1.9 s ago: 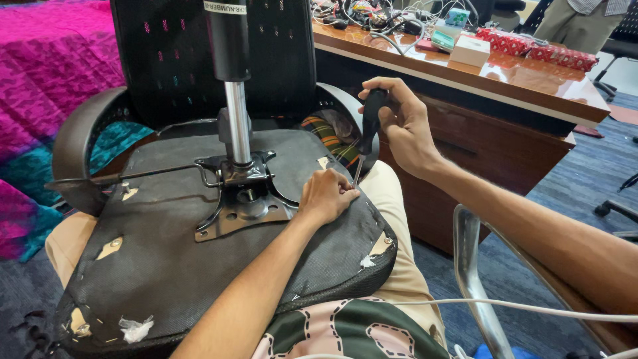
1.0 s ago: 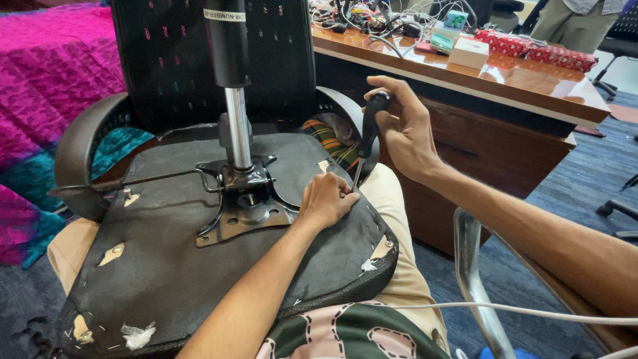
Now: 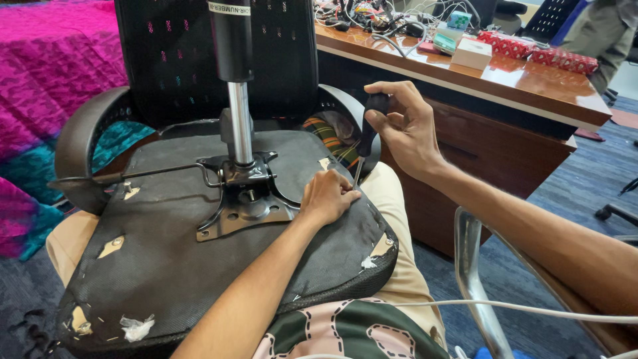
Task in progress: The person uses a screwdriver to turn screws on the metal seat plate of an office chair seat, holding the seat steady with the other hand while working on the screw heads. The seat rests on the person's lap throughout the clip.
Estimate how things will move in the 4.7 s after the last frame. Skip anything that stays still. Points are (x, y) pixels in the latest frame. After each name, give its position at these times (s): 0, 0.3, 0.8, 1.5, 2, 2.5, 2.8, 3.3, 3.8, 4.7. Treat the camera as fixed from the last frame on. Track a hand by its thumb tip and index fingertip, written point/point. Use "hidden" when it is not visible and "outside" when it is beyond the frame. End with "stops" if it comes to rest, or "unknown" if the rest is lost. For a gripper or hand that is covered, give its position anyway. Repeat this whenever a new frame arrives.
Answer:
right hand: (371, 116)/(367, 91) (379, 118)/(367, 91) (383, 115)/(370, 86) (373, 119)/(367, 85) (379, 120)/(366, 87) (377, 116)/(367, 83) (373, 125)/(365, 84) (364, 128)/(367, 77) (364, 124)/(366, 76) (369, 110)/(377, 86)

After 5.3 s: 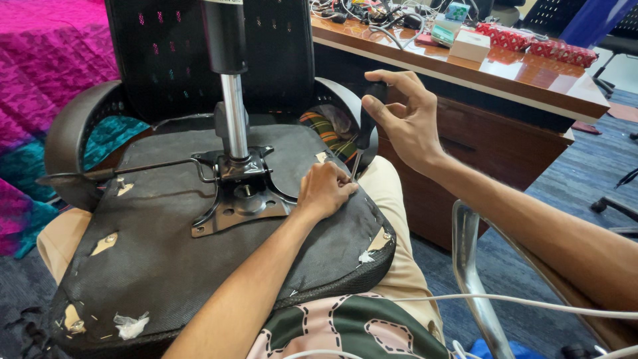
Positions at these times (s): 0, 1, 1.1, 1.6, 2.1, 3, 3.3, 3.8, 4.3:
right hand: (370, 104)/(370, 80) (368, 102)/(370, 76) (373, 105)/(373, 77) (371, 104)/(370, 75) (368, 111)/(366, 73) (363, 113)/(366, 73) (377, 112)/(367, 71) (382, 110)/(371, 73) (382, 109)/(370, 71)

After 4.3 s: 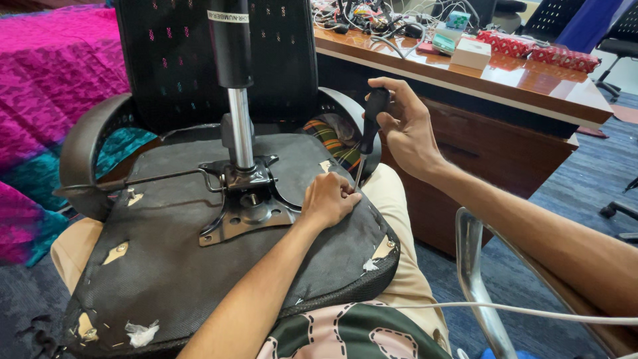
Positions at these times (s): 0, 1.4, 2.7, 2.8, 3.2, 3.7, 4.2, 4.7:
right hand: (382, 118)/(369, 83) (365, 145)/(368, 78) (363, 153)/(361, 82) (352, 152)/(363, 77) (360, 153)/(364, 80) (362, 152)/(372, 76) (351, 152)/(364, 79) (365, 146)/(365, 80)

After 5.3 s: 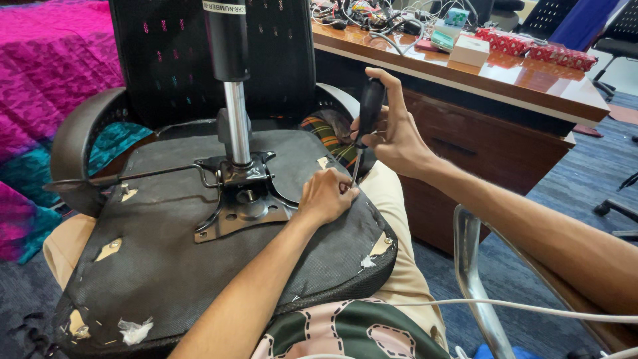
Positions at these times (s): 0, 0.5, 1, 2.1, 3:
right hand: (367, 141)/(368, 72) (365, 137)/(365, 74) (364, 128)/(364, 76) (371, 113)/(369, 77) (355, 122)/(369, 74)

